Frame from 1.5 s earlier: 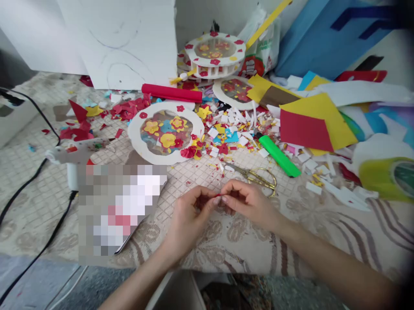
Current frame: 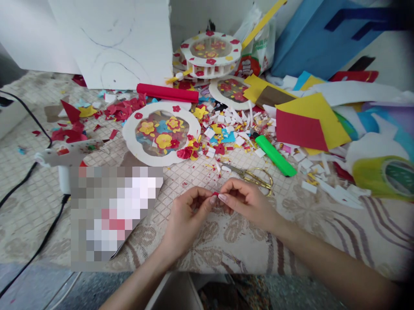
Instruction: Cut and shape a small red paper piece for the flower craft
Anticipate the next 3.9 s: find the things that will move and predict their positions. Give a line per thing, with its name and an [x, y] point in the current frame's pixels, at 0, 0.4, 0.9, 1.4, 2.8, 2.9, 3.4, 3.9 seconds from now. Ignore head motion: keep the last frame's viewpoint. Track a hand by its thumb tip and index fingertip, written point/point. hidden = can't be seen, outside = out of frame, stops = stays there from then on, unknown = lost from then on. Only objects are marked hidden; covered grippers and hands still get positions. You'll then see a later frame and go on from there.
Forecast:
left hand: [216, 198]/[216, 201] [217, 198]/[216, 202] [218, 200]/[216, 201] [217, 199]/[215, 203] [215, 198]/[215, 206] [214, 198]/[214, 206] [172, 225]/[172, 217] [128, 231]/[99, 201]

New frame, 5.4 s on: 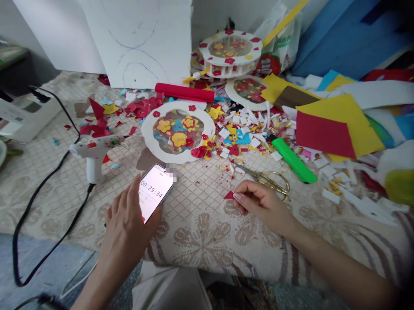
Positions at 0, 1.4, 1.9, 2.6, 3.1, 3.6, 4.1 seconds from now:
small red paper piece: [229, 195] [228, 195] [228, 195] [236, 184] [242, 181] [242, 184] [239, 186]
smartphone: [151, 195] hidden [65, 150] [97, 131] stops
right hand: [234, 195]/[237, 203] [234, 195]/[236, 203] [233, 195]/[237, 202] [244, 187]/[243, 192] [248, 178]/[246, 185] [243, 183]/[244, 190] [240, 189]/[244, 192]

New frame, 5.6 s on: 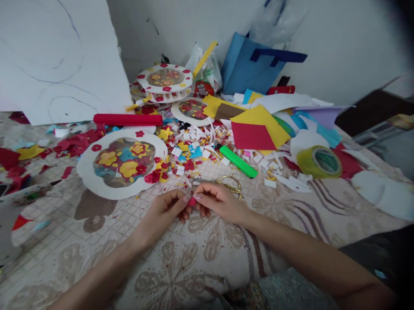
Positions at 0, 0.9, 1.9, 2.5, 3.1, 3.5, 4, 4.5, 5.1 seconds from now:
small red paper piece: [192, 201] [190, 197] [189, 196] [191, 201] [184, 192] [184, 190] [182, 188] [190, 199] [196, 205]
gold-handled scissors: [221, 182] [221, 182] [221, 182] [221, 182] [217, 184] [219, 185] [219, 177] [211, 180] [210, 187]
left hand: [192, 198]/[190, 210] [189, 196]/[189, 199] [187, 194]/[189, 202] [188, 198]/[187, 206] [181, 190]/[178, 196] [182, 190]/[180, 195] [179, 189]/[179, 193] [179, 204]/[189, 199] [194, 203]/[193, 210]
right hand: [194, 197]/[197, 204] [192, 198]/[196, 204] [193, 198]/[197, 203] [191, 203]/[196, 207] [214, 190]/[219, 185] [223, 188]/[227, 185] [227, 183]/[227, 180] [204, 186]/[202, 193] [198, 198]/[201, 200]

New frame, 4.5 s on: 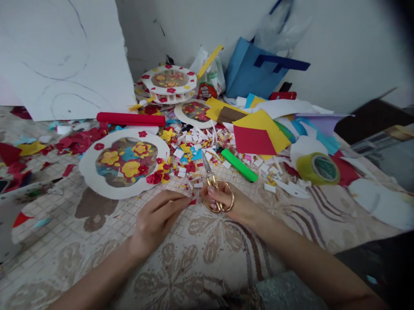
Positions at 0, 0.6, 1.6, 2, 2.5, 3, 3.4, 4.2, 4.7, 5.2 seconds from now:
small red paper piece: [193, 201] [198, 208] [189, 194] [182, 188] [182, 191] stops
gold-handled scissors: [213, 183] [212, 190] [207, 191] [205, 202] [202, 208] [202, 208] [202, 208] [202, 207] [204, 199] [204, 198]
left hand: [181, 207]/[192, 202] [196, 205]/[195, 212] [190, 198]/[187, 205] [182, 190]/[181, 196] [182, 191]/[180, 196] [182, 192]/[181, 196] [182, 192]/[180, 197] [182, 192]/[181, 197] [182, 191]/[181, 197] [184, 195]/[183, 196]
right hand: [207, 190]/[204, 196] [200, 201]/[203, 203] [203, 193]/[202, 208] [199, 215]/[211, 220] [198, 218]/[213, 223] [199, 218]/[213, 222] [200, 217]/[213, 223] [197, 215]/[214, 222] [201, 203]/[209, 216] [197, 207]/[206, 215]

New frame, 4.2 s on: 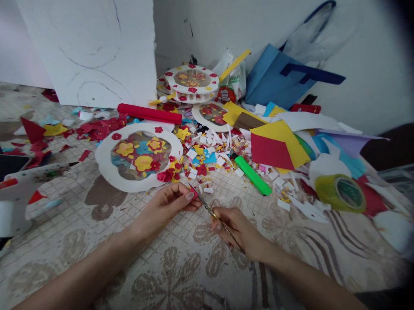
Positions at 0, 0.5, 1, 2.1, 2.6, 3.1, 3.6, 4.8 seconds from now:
small red paper piece: [194, 194] [194, 193] [194, 196] [192, 192] [186, 187] [185, 187] [185, 188] [197, 197]
gold-handled scissors: [214, 215] [217, 206] [217, 206] [214, 208] [209, 217] [208, 217] [208, 218] [233, 183]
left hand: [194, 195]/[192, 200] [194, 194]/[191, 200] [195, 198]/[194, 199] [193, 193]/[191, 196] [188, 189]/[186, 193] [188, 189]/[186, 193] [187, 189]/[186, 193] [194, 195]/[194, 198]
right hand: [209, 224]/[223, 233] [214, 210]/[218, 225] [209, 214]/[215, 223] [209, 215]/[209, 223] [201, 229]/[212, 236] [200, 229]/[211, 236] [202, 226]/[210, 234] [235, 188]/[240, 188]

